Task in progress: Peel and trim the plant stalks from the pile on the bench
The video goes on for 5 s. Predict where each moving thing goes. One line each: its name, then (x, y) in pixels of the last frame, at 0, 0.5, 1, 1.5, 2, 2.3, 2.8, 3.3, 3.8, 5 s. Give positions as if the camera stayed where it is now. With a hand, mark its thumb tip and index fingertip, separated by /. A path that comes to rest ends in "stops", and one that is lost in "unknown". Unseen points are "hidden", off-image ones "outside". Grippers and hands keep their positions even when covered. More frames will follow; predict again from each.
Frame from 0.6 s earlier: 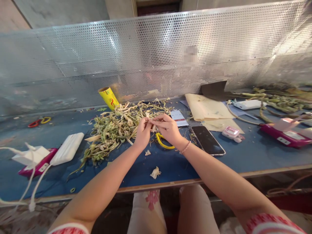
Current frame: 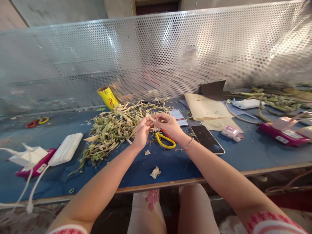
pale branched plant stalk: (154, 122) (155, 121) (155, 120) (154, 121) (155, 121) (155, 122) (156, 122) (157, 120) (161, 118) (161, 122)
left hand: (151, 125)/(153, 122) (154, 124)/(151, 120) (151, 121)/(150, 121) (152, 120)/(151, 121) (154, 122)/(153, 120) (154, 122)/(152, 122) (154, 124)/(153, 125) (153, 122)/(151, 124) (158, 125)/(155, 127) (162, 127)/(157, 129)
right hand: (154, 123)/(152, 119) (154, 121)/(157, 120) (155, 119)/(157, 119) (155, 120)/(156, 122) (155, 121)/(156, 123) (155, 121)/(157, 122) (158, 118)/(158, 121) (160, 116)/(159, 120) (167, 110)/(167, 115) (162, 116)/(160, 118)

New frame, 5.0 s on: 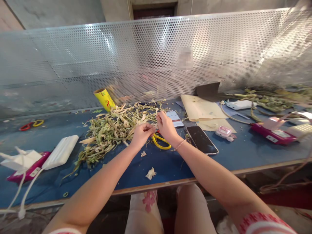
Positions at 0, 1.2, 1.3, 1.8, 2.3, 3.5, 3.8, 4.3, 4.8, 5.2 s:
pale branched plant stalk: (157, 124) (160, 119) (161, 118) (154, 126) (153, 125) (150, 124) (151, 123) (150, 123) (152, 124) (155, 121)
left hand: (157, 128)/(154, 130) (158, 131)/(156, 132) (158, 131)/(157, 131) (153, 129)/(152, 129) (156, 126)/(149, 129) (149, 123)/(146, 127) (148, 123)/(146, 127) (148, 121)/(146, 126) (150, 130)/(154, 122) (153, 127)/(154, 124)
right hand: (158, 118)/(156, 119) (160, 115)/(160, 117) (161, 113)/(162, 115) (155, 119)/(156, 122) (152, 120)/(154, 122) (152, 118)/(155, 121) (152, 118)/(156, 121) (154, 125)/(153, 121) (151, 126)/(153, 123) (151, 124)/(155, 122)

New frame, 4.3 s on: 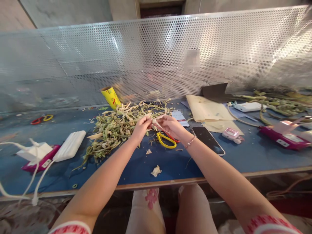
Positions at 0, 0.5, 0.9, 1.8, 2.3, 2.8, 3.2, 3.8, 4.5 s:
pale branched plant stalk: (156, 122) (158, 123) (160, 120) (157, 116) (159, 118) (156, 117) (154, 115) (154, 117) (155, 119)
left hand: (153, 119)/(151, 124) (156, 128)/(159, 120) (158, 125)/(160, 122) (157, 120)/(155, 118) (159, 122)/(156, 119) (159, 121)/(155, 118) (156, 119)/(156, 118) (156, 120)/(153, 121) (157, 121)/(157, 120)
right hand: (159, 123)/(159, 119) (157, 124)/(158, 122) (157, 123)/(161, 120) (159, 119)/(160, 118) (162, 121)/(159, 120) (157, 120)/(156, 124) stops

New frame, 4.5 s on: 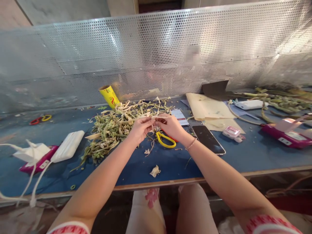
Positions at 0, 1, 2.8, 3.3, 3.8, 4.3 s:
pale branched plant stalk: (155, 118) (155, 120) (153, 132) stops
small pink tissue packet: (234, 134) (234, 134) (230, 129) (221, 134) (225, 133) (227, 132)
right hand: (156, 123)/(154, 124) (155, 123)/(159, 126) (226, 129)/(229, 124) (220, 130)/(219, 124) (227, 122)/(221, 123) (229, 121)/(222, 127)

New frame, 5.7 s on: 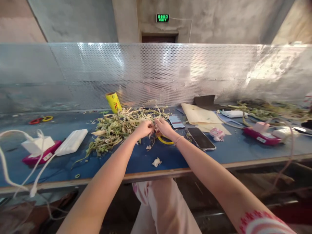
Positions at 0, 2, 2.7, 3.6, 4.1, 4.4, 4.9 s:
pale branched plant stalk: (155, 125) (155, 118) (152, 120) (153, 120) (155, 119) (153, 118) (153, 121)
left hand: (153, 129)/(154, 131) (153, 118)/(152, 120) (150, 117)/(149, 118) (152, 117)/(151, 120) (154, 118)/(152, 122) (152, 116)/(151, 120) (148, 114)/(149, 118)
right hand: (155, 119)/(157, 124) (157, 116)/(158, 121) (161, 116)/(161, 117) (153, 123)/(156, 124) (156, 123)/(157, 124) (156, 119)/(157, 123) (153, 122)/(153, 123)

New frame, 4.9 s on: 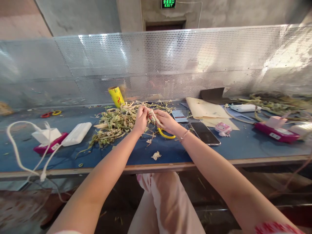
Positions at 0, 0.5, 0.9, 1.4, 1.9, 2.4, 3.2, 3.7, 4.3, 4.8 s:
left hand: (148, 107)/(148, 111) (149, 106)/(149, 113) (152, 111)/(150, 117) (150, 111)/(151, 115) (148, 110)/(149, 115) (150, 108)/(149, 115) (152, 115)/(151, 113) (153, 118)/(152, 113) (155, 118)/(154, 114) (154, 115)/(154, 115)
right hand: (153, 115)/(152, 116) (153, 116)/(153, 119) (156, 119)/(153, 122) (157, 121)/(152, 122) (153, 120)/(153, 122) (153, 119)/(151, 120) (155, 118)/(154, 119) stops

